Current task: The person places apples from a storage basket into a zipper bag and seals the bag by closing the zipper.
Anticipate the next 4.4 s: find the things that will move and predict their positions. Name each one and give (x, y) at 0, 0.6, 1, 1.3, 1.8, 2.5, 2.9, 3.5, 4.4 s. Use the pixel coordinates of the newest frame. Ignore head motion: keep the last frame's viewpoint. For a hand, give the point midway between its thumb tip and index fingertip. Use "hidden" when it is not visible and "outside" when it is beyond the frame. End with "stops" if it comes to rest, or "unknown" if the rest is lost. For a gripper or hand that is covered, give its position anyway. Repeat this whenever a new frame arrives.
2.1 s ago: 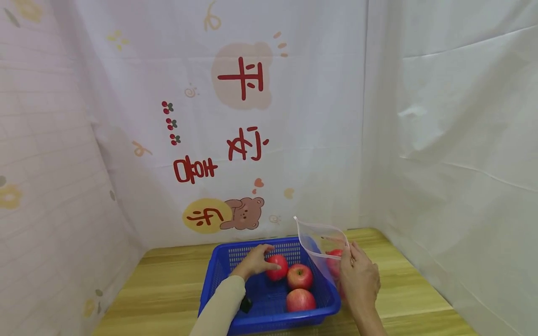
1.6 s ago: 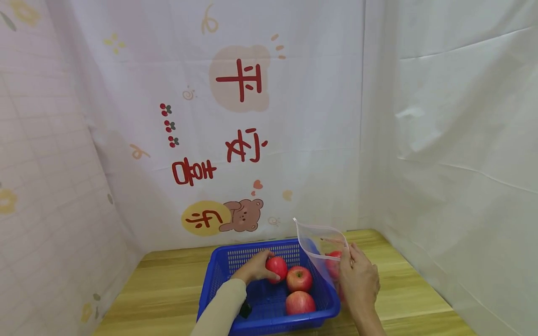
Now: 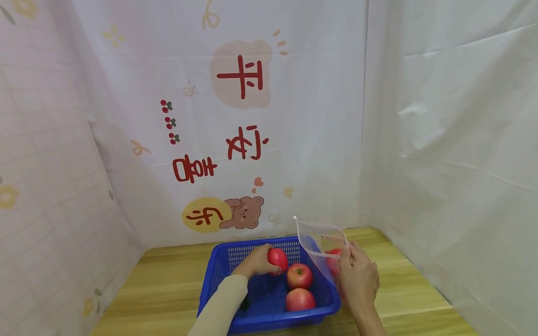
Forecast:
red apple: (277, 260) (272, 249) (273, 237) (277, 227) (289, 218) (309, 222) (312, 228) (317, 233) (332, 258)
left hand: (278, 263) (274, 249) (274, 234) (278, 223) (289, 215) (309, 219) (313, 225) (319, 231) (321, 226)

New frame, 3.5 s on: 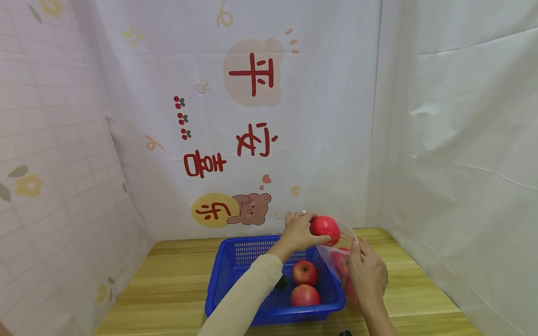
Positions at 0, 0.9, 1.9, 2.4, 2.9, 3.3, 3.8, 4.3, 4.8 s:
red apple: (324, 231) (339, 256) stops
left hand: (326, 229) (328, 224) (293, 222) (289, 233) (294, 238) (297, 247) (301, 257) (303, 266) (306, 273)
right hand: (359, 240) (360, 241) (353, 254) (351, 250) (353, 246) stops

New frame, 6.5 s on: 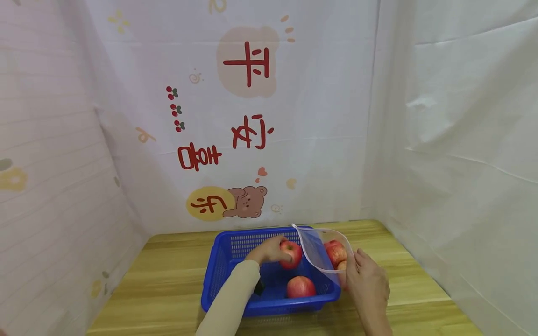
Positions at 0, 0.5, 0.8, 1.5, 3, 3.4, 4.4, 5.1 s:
red apple: (290, 255) (281, 242) (278, 232) (291, 225) (327, 251) (311, 257) stops
left hand: (291, 254) (283, 241) (279, 229) (291, 222) (335, 243) (322, 232) (298, 256) (297, 263)
right hand: (353, 251) (348, 250) (345, 247) (345, 245) stops

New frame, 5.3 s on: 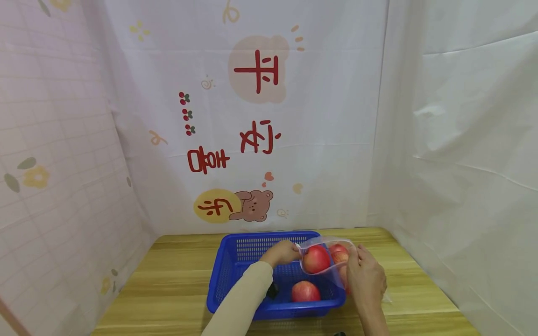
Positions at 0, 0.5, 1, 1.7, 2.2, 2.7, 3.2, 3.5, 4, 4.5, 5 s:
red apple: (316, 259) (340, 248) (334, 245) (325, 242) stops
red-yellow apple: (305, 293) (305, 293) (305, 293) (305, 293) (305, 293) (305, 293) (305, 293) (305, 293) (296, 292) (293, 292) (291, 286)
clear zipper bag: (330, 262) (342, 255) (343, 256) (337, 257) (332, 256) stops
left hand: (300, 261) (312, 230) (304, 224) (307, 218) (296, 222) (289, 240) (290, 261) (292, 270) (297, 284) (298, 292) (294, 281)
right hand: (357, 248) (365, 246) (373, 237) (362, 244) stops

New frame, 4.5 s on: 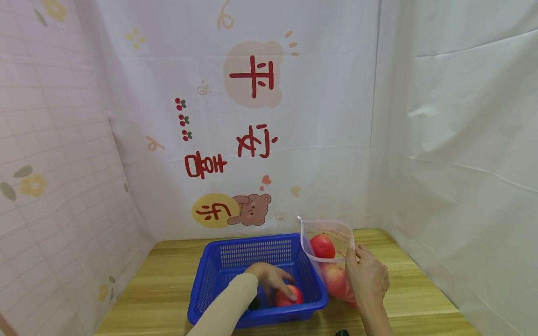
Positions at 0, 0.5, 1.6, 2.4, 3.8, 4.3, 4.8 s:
red apple: (322, 247) (322, 247) (322, 247) (322, 247) (322, 247) (321, 250) (329, 260)
red-yellow apple: (288, 297) (286, 290) (287, 232) (322, 229) (327, 260) (340, 256) (355, 254)
clear zipper bag: (330, 260) (330, 260) (330, 260) (331, 262) (333, 263) (347, 259) (357, 264)
left hand: (296, 296) (292, 285) (290, 224) (327, 225) (304, 229) (312, 223) (324, 226)
right hand: (355, 247) (356, 247) (355, 248) (353, 247) (361, 247) (387, 241) (394, 234)

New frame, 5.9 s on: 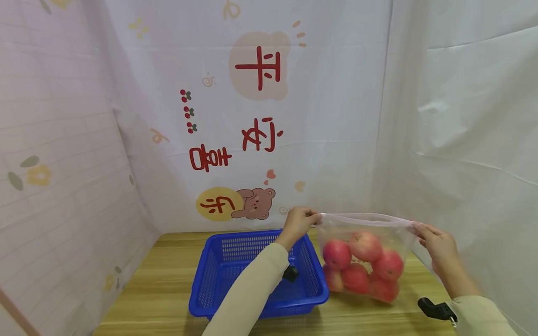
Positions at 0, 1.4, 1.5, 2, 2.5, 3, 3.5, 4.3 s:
right hand: (411, 224) (321, 214) (321, 214) (326, 215) (335, 216) (346, 218) (355, 219) (375, 221)

